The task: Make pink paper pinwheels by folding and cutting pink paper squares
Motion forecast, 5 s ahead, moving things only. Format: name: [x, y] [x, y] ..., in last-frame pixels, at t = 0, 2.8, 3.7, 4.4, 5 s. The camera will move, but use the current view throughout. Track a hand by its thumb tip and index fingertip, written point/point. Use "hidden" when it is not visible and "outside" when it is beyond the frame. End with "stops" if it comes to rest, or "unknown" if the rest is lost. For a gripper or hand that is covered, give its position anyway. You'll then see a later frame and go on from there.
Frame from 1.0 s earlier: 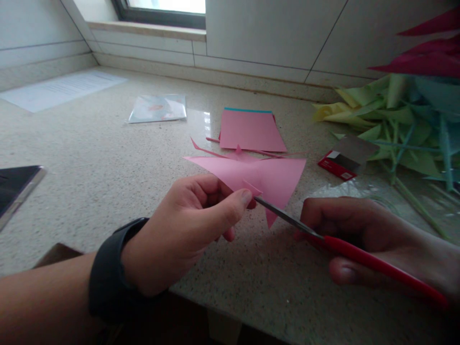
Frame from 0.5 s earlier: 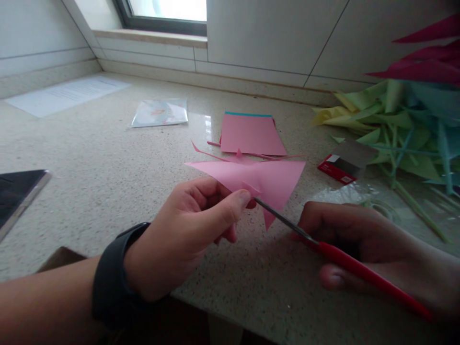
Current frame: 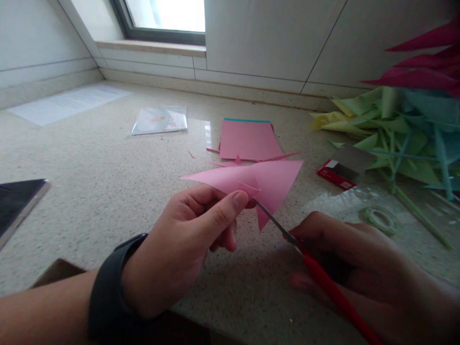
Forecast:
pink paper square with diagonal cuts: [250, 184] [255, 190] [257, 198] [216, 193] [217, 191]
red-handled scissors: hidden [352, 283] [352, 202] [351, 200] [346, 201]
left hand: [249, 193]/[254, 211] [248, 201]/[243, 234] [260, 237]/[265, 217] [182, 196]/[178, 190] [240, 246]/[239, 214]

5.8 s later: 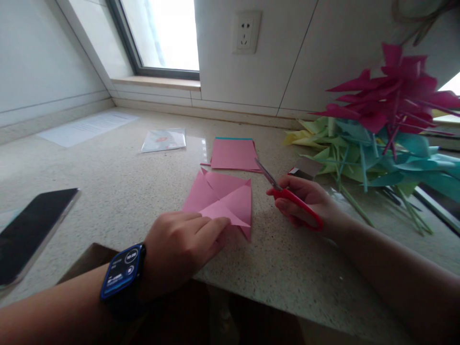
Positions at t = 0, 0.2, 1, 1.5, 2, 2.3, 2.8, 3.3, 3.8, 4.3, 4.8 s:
pink paper square with diagonal cuts: [219, 200] [228, 198] [234, 198] [236, 202] [235, 190] [232, 197] [229, 195] [228, 198] [227, 199] [224, 198] [220, 196]
red-handled scissors: [285, 194] [278, 199] [266, 203] [274, 199] [265, 208] [264, 208] [264, 206] [263, 205] [263, 207] [284, 232] [284, 236]
left hand: [222, 230]/[223, 228] [224, 226]/[226, 222] [237, 229]/[243, 219] [245, 229]/[243, 253] [240, 212]/[236, 230] [238, 208]/[235, 225] [247, 218]/[241, 229] [252, 229]/[251, 234] [251, 226]/[249, 239] [238, 216]/[233, 231] [232, 206]/[225, 231]
right hand: [272, 203]/[275, 200] [262, 212]/[268, 204] [247, 219]/[256, 203] [251, 223]/[260, 199] [249, 238]/[251, 206] [248, 240]/[249, 206] [244, 230]/[249, 203] [243, 225]/[252, 202] [242, 227]/[251, 204] [269, 252]/[267, 245] [267, 253]/[269, 251]

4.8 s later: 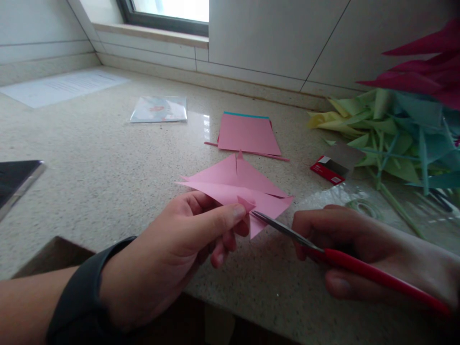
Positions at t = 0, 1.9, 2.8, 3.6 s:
red-handled scissors: [334, 257] [323, 259] [298, 258] [296, 259]
left hand: [256, 204]/[245, 244] [258, 198]/[242, 238] [254, 191]/[240, 227] [252, 193]/[244, 226]
right hand: [310, 282]/[303, 271] [294, 283]/[303, 267] [287, 254]/[293, 261] [281, 251]/[289, 260]

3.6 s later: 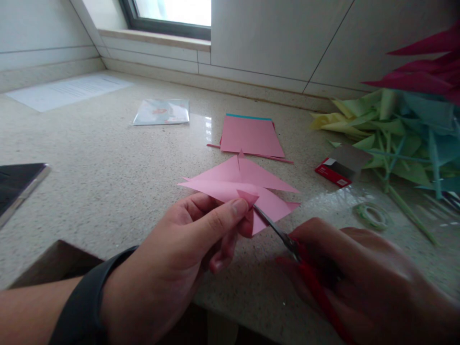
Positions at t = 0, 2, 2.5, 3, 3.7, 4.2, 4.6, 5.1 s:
pink paper square with diagonal cuts: [240, 186] [249, 206] [253, 211] [257, 207] [252, 193] [275, 215] [270, 236] [248, 219]
red-handled scissors: [303, 266] hidden [355, 296] [368, 316] [406, 235] [346, 197] [340, 202] [336, 206]
left hand: [258, 198]/[249, 232] [255, 220]/[239, 246] [256, 236]/[240, 250] [253, 214]/[246, 245] [277, 249]/[266, 218] [269, 266]/[258, 267] [231, 230]/[220, 232] [199, 196]/[200, 189]

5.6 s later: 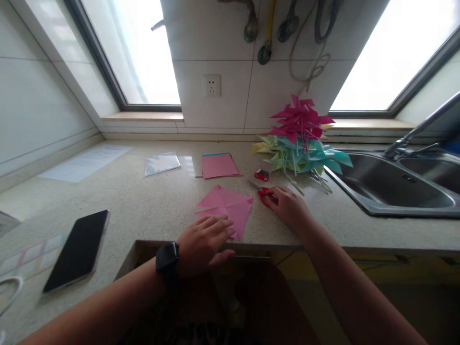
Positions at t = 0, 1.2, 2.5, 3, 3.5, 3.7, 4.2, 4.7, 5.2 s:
small red pin box: [262, 173] [259, 170] [255, 174] [253, 176] stops
left hand: [232, 252]/[236, 233] [225, 244]/[234, 239] stops
right hand: [267, 197]/[267, 196] [267, 173]/[270, 172] [263, 177]/[267, 175] [260, 178]/[257, 176] [257, 179]/[257, 179] [257, 177]/[257, 177] [257, 178]/[257, 178] [257, 174]/[258, 175] [256, 179]/[256, 180]

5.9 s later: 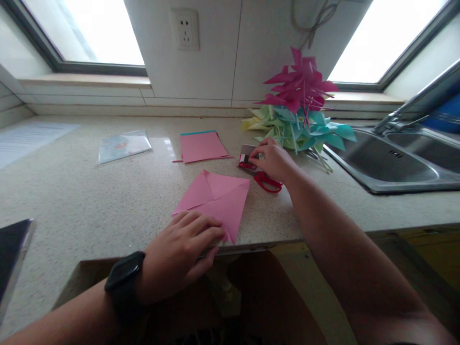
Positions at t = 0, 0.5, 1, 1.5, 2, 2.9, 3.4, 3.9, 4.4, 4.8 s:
left hand: [215, 246]/[228, 238] [215, 247]/[227, 239] [219, 249]/[224, 241] [218, 250]/[222, 244] [219, 249]/[222, 246] [218, 248]/[221, 246] [216, 244]/[220, 243] [210, 226]/[212, 224] [207, 225]/[209, 224] [207, 231]/[211, 228]
right hand: [250, 160]/[250, 159] [256, 147]/[255, 147] [244, 160]/[246, 158] [238, 161]/[233, 158] [227, 172]/[222, 171] [220, 180]/[209, 178] [233, 164]/[231, 164] [243, 181]/[243, 183] [220, 228]/[212, 232] [217, 231]/[213, 233]

